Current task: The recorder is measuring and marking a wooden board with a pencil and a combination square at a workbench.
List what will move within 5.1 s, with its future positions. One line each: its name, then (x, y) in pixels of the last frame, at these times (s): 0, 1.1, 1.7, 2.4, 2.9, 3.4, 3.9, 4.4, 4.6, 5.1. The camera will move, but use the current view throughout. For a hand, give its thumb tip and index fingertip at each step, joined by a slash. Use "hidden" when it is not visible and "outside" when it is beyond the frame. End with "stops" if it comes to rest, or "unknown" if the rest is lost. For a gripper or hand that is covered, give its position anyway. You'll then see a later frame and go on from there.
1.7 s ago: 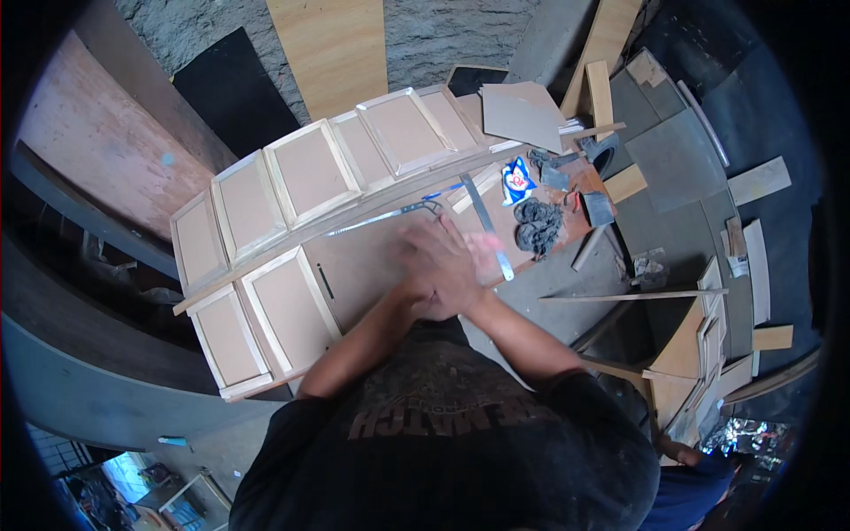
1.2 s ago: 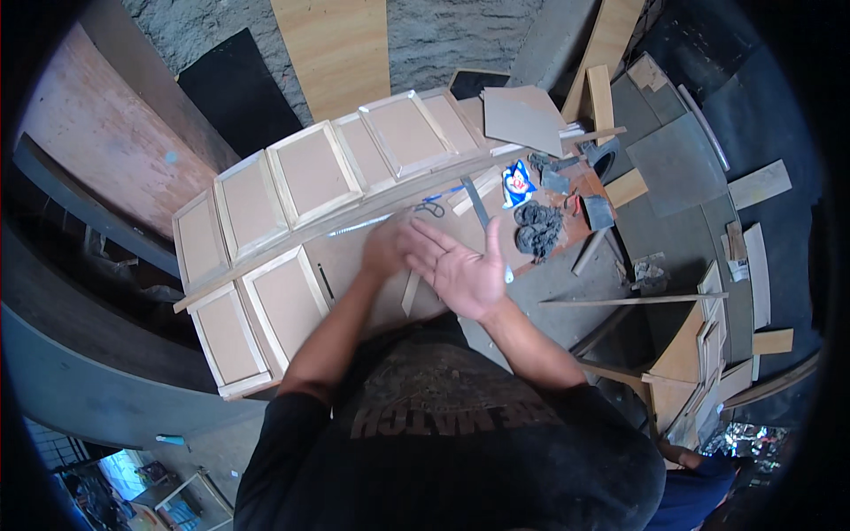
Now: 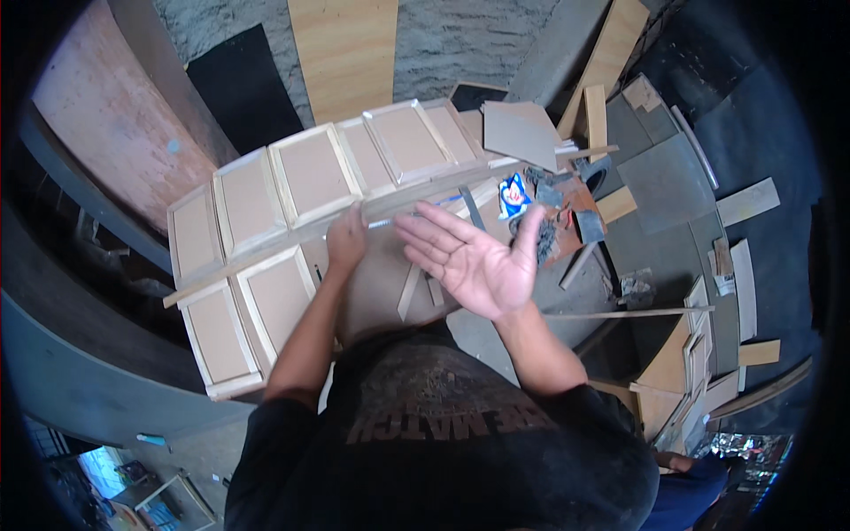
left hand: (368, 206)/(370, 224) (399, 208)/(473, 215) (475, 314)/(496, 274) outside outside outside/(484, 508) (508, 519)/(512, 469) (495, 514)/(496, 450) (474, 523)/(468, 454) (489, 495)/(476, 382)
right hand: (539, 208)/(416, 212) (451, 199)/(454, 159) (498, 176)/(472, 179) (496, 213)/(452, 222) (496, 217)/(454, 224) (495, 222)/(455, 229) stops

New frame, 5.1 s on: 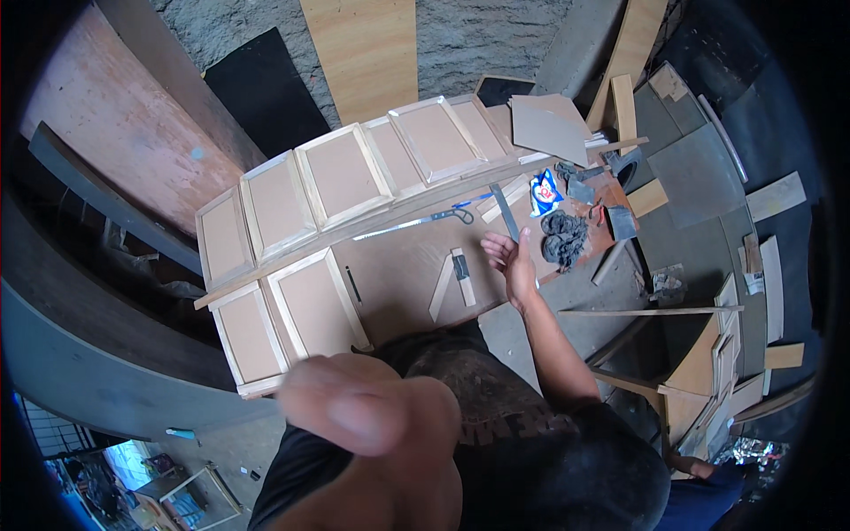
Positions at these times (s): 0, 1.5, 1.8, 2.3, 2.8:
left hand: (498, 522)/(491, 433) outside/(387, 443) outside/(397, 434) outside/(323, 325) outside/(460, 498)

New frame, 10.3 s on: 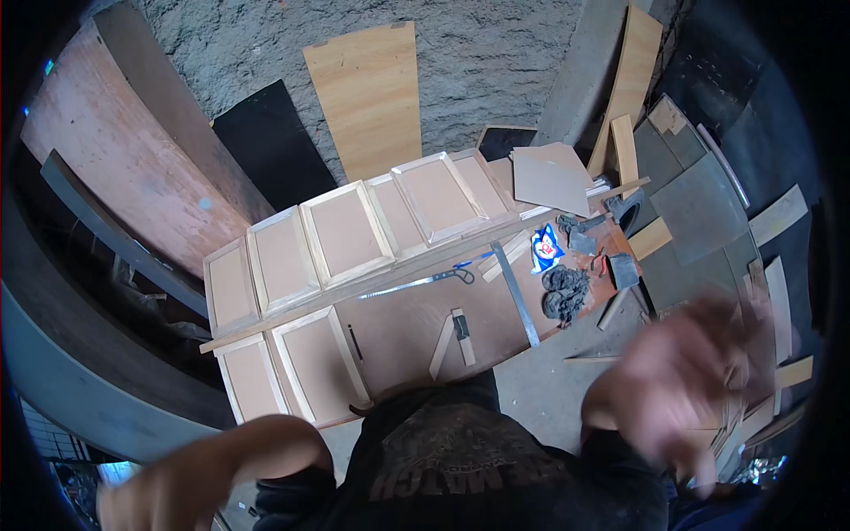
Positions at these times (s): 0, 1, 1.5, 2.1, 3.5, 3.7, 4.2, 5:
wooden stick wrapped in dark sandpaper: (462, 332) (455, 338) (447, 332) (449, 339) (451, 345) (458, 334) (448, 356) (456, 333)
right hand: (662, 361)/(690, 253) (462, 353)/(458, 335) (457, 345)/(453, 334) (456, 348)/(453, 336) (456, 354)/(451, 344) (460, 351)/(456, 339) (453, 355)/(449, 345) (458, 348)/(455, 338)

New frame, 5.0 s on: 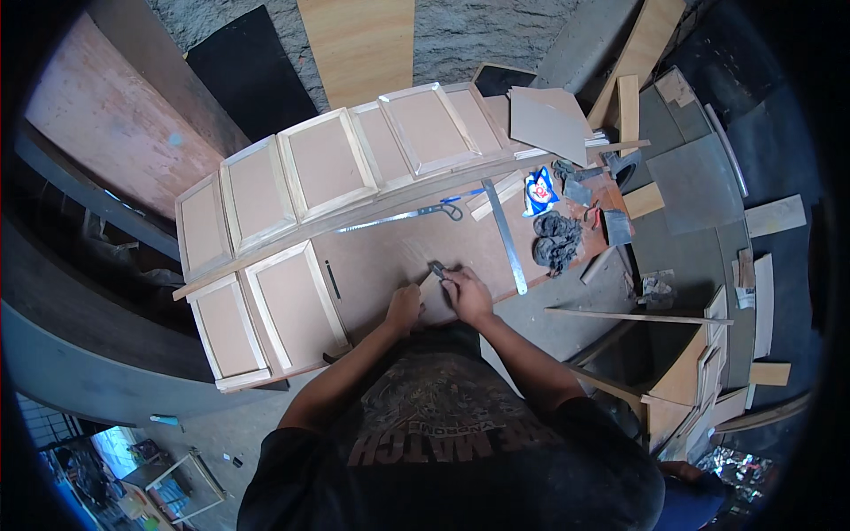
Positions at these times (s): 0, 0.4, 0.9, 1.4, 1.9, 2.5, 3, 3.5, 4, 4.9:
short mitred wooden strip: (426, 284) (428, 280) (426, 286) (431, 279) (450, 266) (441, 253) (421, 290) (427, 282) (426, 287) (422, 294)
wooden stick wrapped in dark sandpaper: (440, 272) (423, 297) (443, 274) (427, 288) (451, 258) (487, 259) (433, 275) (420, 296) (442, 274) (436, 274)
left hand: (419, 295)/(417, 300) (406, 268)/(424, 285) (405, 266)/(425, 289) (404, 267)/(425, 287) (419, 287)/(423, 285) (431, 281)/(426, 275) (415, 302)/(415, 308) (412, 297)/(415, 311) (419, 300)/(416, 310) (413, 291)/(429, 304)
right hand: (442, 289)/(439, 278) (433, 296)/(428, 285) (443, 293)/(440, 280) (440, 295)/(436, 284) (457, 269)/(455, 258) (492, 265)/(485, 261) (441, 287)/(441, 278) (433, 299)/(428, 289) (444, 285)/(442, 275) (441, 288)/(440, 274)

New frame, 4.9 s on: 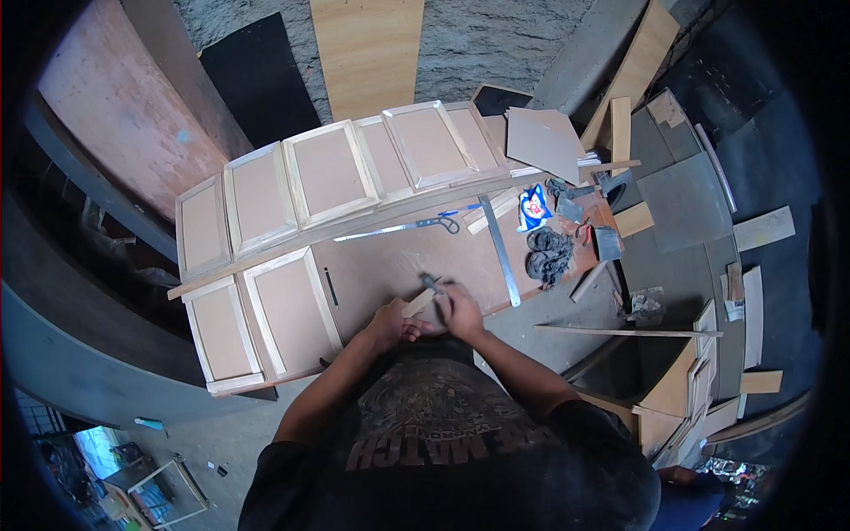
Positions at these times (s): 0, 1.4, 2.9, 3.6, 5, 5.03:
short mitred wooden strip: (418, 304) (423, 289) (426, 279) (406, 261) (303, 355) (303, 355)
wooden stick wrapped in dark sandpaper: (433, 284) (442, 271) (432, 248) (443, 247) (449, 297) (449, 297)
left hand: (410, 301)/(425, 314) (416, 297)/(427, 304) (419, 266)/(437, 280) (392, 270)/(404, 285) (320, 348)/(320, 353) (321, 347)/(321, 352)
right hand: (437, 297)/(437, 285) (449, 281)/(445, 275) (440, 277)/(440, 259) (447, 266)/(448, 253) (449, 309)/(455, 296) (449, 309)/(455, 296)

